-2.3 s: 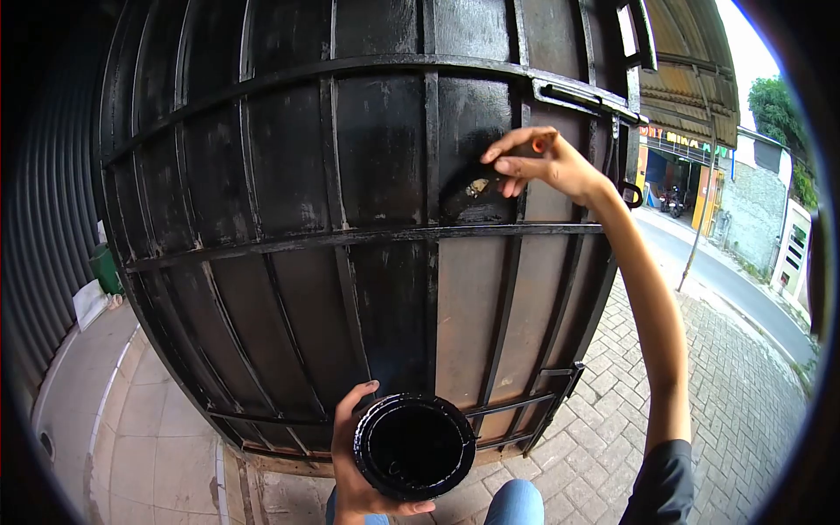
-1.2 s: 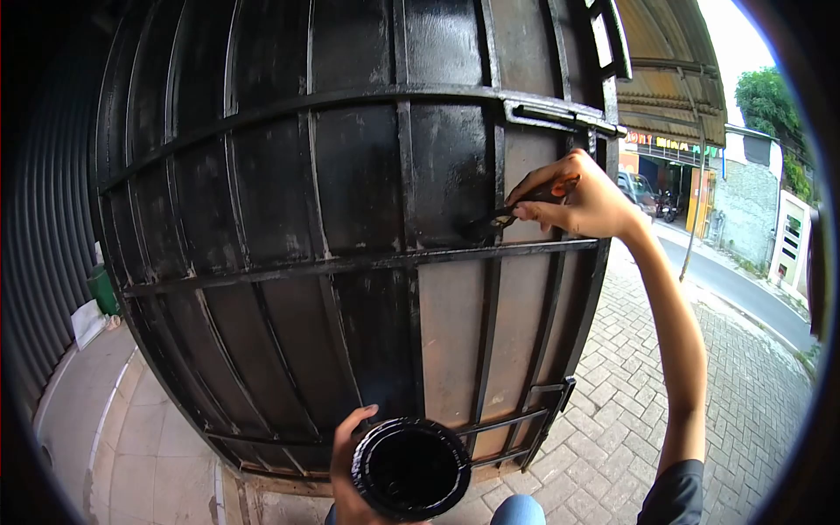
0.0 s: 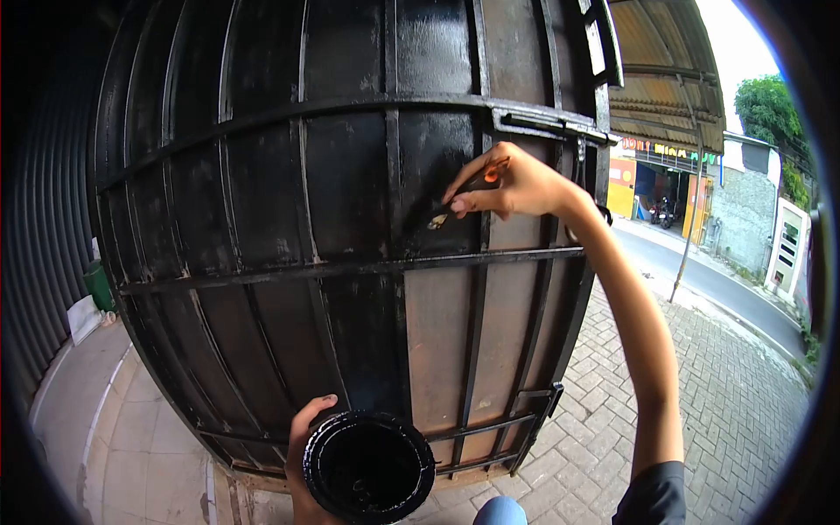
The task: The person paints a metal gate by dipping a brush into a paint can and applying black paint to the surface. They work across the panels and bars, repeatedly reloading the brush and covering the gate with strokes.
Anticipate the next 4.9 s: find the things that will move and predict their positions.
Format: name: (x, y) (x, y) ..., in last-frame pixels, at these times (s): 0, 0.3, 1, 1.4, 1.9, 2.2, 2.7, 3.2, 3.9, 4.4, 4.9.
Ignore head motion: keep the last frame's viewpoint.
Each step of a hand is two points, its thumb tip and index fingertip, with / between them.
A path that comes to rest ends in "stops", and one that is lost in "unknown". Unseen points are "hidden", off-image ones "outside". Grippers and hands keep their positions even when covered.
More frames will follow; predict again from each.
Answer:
open can of black paint: (369, 467) (364, 474) (356, 474) (350, 472) (358, 474) (366, 464) (373, 465) (373, 463) (386, 465) (399, 455) (377, 457)
paintbrush with orange-tipped handle: (449, 210) (499, 211) (451, 219) (500, 213) (441, 312) (427, 310) (478, 300) (427, 311) (423, 311) (434, 386) (492, 382)
left hand: (372, 489)/(326, 403) (378, 489)/(323, 406) outside/(318, 408) (367, 520)/(310, 411) (343, 458)/(323, 420) (381, 508)/(330, 416) (358, 444)/(345, 413) (350, 438)/(349, 420) (360, 431)/(359, 412) (404, 505)/(364, 405) (404, 498)/(349, 423)
right hand: (452, 209)/(449, 200) (507, 207)/(497, 202) (458, 223)/(452, 208) (516, 208)/(513, 199) (459, 348)/(443, 330) (443, 339)/(431, 324) (486, 333)/(482, 311) (423, 342)/(421, 323) (415, 336)/(422, 339) (440, 412)/(446, 413) (528, 401)/(522, 392)

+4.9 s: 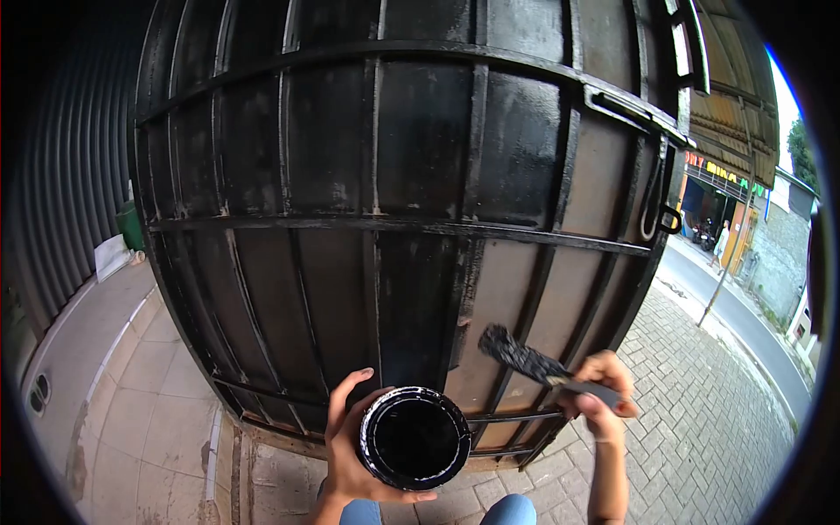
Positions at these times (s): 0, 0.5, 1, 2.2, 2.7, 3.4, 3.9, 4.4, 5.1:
open can of black paint: (413, 440) (400, 433) (404, 424) (444, 408) (423, 432) (418, 436) (414, 439) (414, 440) (421, 443)
paintbrush with orange-tipped handle: (549, 373) (433, 441) (425, 440) (550, 316) (495, 344) (492, 335) (476, 375) (482, 362) (518, 292)
left hand: (435, 488)/(388, 397) (410, 439)/(366, 401) (419, 437)/(366, 404) (467, 438)/(434, 382) (442, 471)/(411, 410) (439, 476)/(409, 413) (435, 484)/(403, 415) (436, 486)/(405, 415) (444, 489)/(413, 416)
right hand: (583, 400)/(575, 388) (450, 465)/(424, 438) (422, 456)/(404, 434) (560, 344)/(566, 326) (513, 379)/(504, 362) (509, 371)/(498, 351) (493, 409)/(481, 390) (498, 395)/(488, 376) (533, 338)/(524, 310)

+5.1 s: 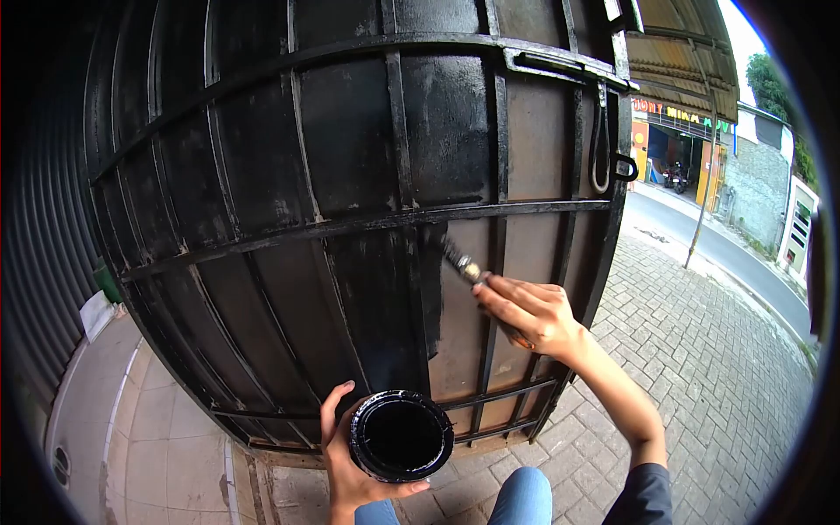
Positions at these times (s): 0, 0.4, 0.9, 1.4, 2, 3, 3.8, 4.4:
open can of black paint: (400, 437) (396, 438) (378, 438) (387, 436) (399, 441) (394, 443) (404, 451) (402, 451)
paintbrush with orange-tipped handle: (470, 270) (497, 265) (443, 265) (445, 268) (471, 300) (489, 327) (461, 316) (511, 284)
left hand: (430, 480)/(390, 412) (420, 480)/(362, 397) (404, 482)/(351, 404) (411, 479)/(369, 411) (423, 487)/(375, 410) (421, 487)/(382, 417) (435, 495)/(391, 422) (428, 498)/(364, 400)
right hand: (496, 313)/(479, 288) (500, 305)/(495, 285) (456, 303)/(440, 281) (446, 304)/(442, 285) (483, 339)/(477, 318) (496, 361)/(493, 347) (468, 348)/(464, 334) (530, 311)/(523, 288)

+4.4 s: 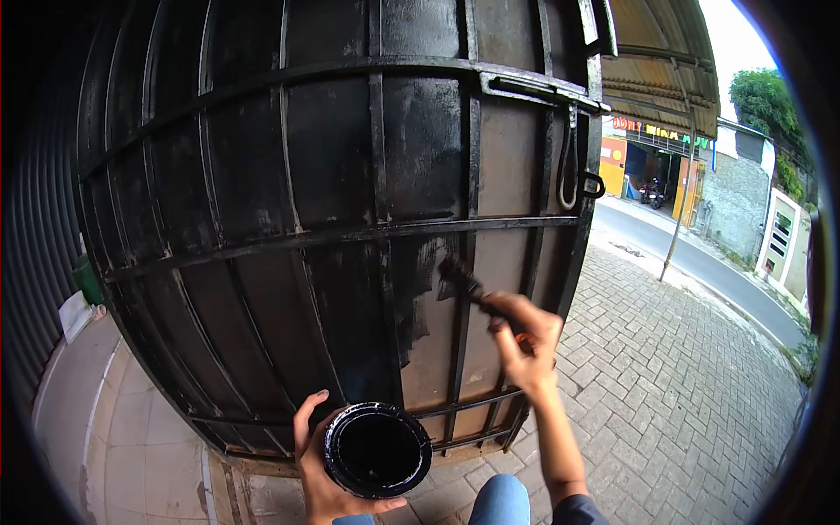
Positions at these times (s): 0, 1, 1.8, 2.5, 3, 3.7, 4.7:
open can of black paint: (377, 450) (375, 447) (368, 455) (384, 451) (380, 450) (392, 418) (385, 434)
paintbrush with orange-tipped handle: (478, 294) (437, 153) (477, 282) (451, 444) (409, 467) (446, 408) (481, 262)
left hand: (403, 496)/(340, 403) (403, 493)/(363, 416) (396, 501)/(358, 425) (417, 480)/(343, 423) (409, 464)/(349, 429) (426, 444)/(365, 396) (412, 466)/(366, 417)
right hand: (496, 319)/(490, 298) (435, 169)/(451, 165) (496, 304)/(488, 295) (492, 464)/(479, 454) (411, 479)/(396, 467) (487, 406)/(466, 395) (505, 307)/(486, 277)

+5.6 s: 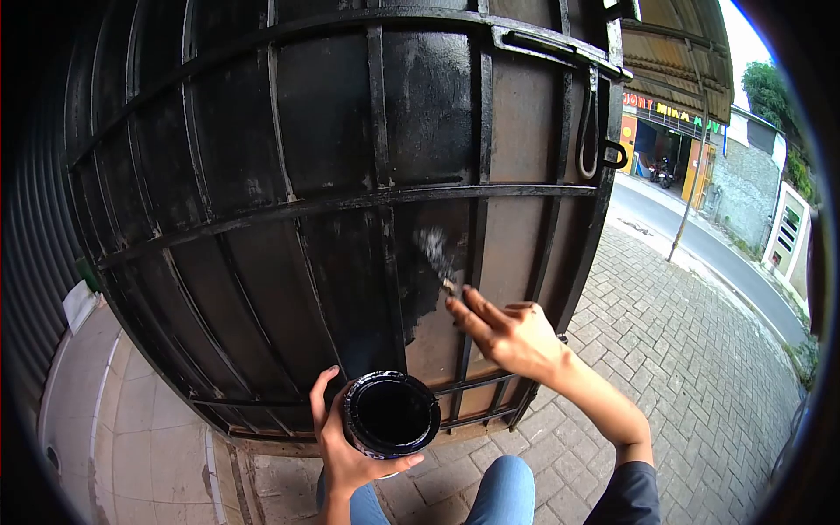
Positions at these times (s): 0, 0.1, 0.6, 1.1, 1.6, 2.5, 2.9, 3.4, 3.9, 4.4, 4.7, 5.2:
open can of black paint: (390, 416) (388, 416) (386, 416) (393, 419) (387, 424) (389, 431) (383, 431) (378, 428) (383, 429) (390, 434) (390, 434) (400, 418)
paintbrush with orange-tipped handle: (446, 280) (447, 287) (469, 286) (474, 248) (462, 352) (458, 301) (453, 339) (445, 363) (468, 310) (473, 322) (469, 302) (464, 307)
left hand: (419, 452)/(371, 396) (418, 454)/(370, 397) (417, 453)/(369, 397) (425, 459)/(375, 402) (421, 465)/(369, 401) (419, 472)/(367, 406) (413, 475)/(362, 410) (407, 468)/(357, 403) (417, 473)/(364, 407) (423, 478)/(369, 411) (424, 478)/(372, 412) (437, 454)/(379, 394)
right hand: (488, 325)/(456, 291) (486, 334)/(453, 300) (511, 333)/(483, 299) (484, 300)/(480, 263) (466, 385)/(465, 358) (472, 354)/(466, 322) (469, 364)/(458, 346) (455, 401)/(448, 379) (477, 353)/(475, 331) (483, 340)/(478, 327) (475, 354)/(474, 328) (480, 343)/(475, 325)

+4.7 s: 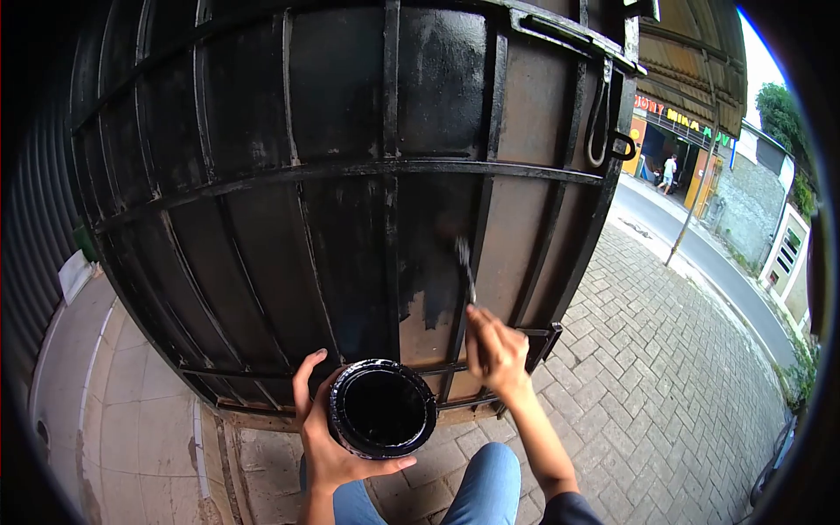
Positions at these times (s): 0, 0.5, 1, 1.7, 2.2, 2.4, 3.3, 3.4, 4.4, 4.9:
open can of black paint: (381, 408) (392, 391) (379, 408) (367, 423) (366, 421) (372, 415) (388, 421) (385, 420) (386, 408) (390, 406)
paintbrush with orange-tipped handle: (469, 280) (464, 283) (441, 292) (435, 284) (429, 326) (430, 289) (409, 422) (403, 421) (422, 410) (457, 346)
left hand: (412, 455)/(364, 384) (428, 432)/(372, 367) (406, 434)/(373, 385) (384, 453)/(363, 405) (381, 452)/(360, 402) (388, 446)/(366, 398) (413, 442)/(361, 398) (412, 440)/(362, 399) (412, 431)/(360, 392) (413, 430)/(369, 390)
right hand: (471, 333)/(472, 305) (477, 321)/(474, 302) (450, 305)/(449, 286) (446, 309)/(434, 293) (425, 332)/(430, 328) (441, 304)/(432, 290) (403, 432)/(402, 417) (400, 429)/(395, 413) (457, 400)/(441, 400) (493, 365)/(482, 352)

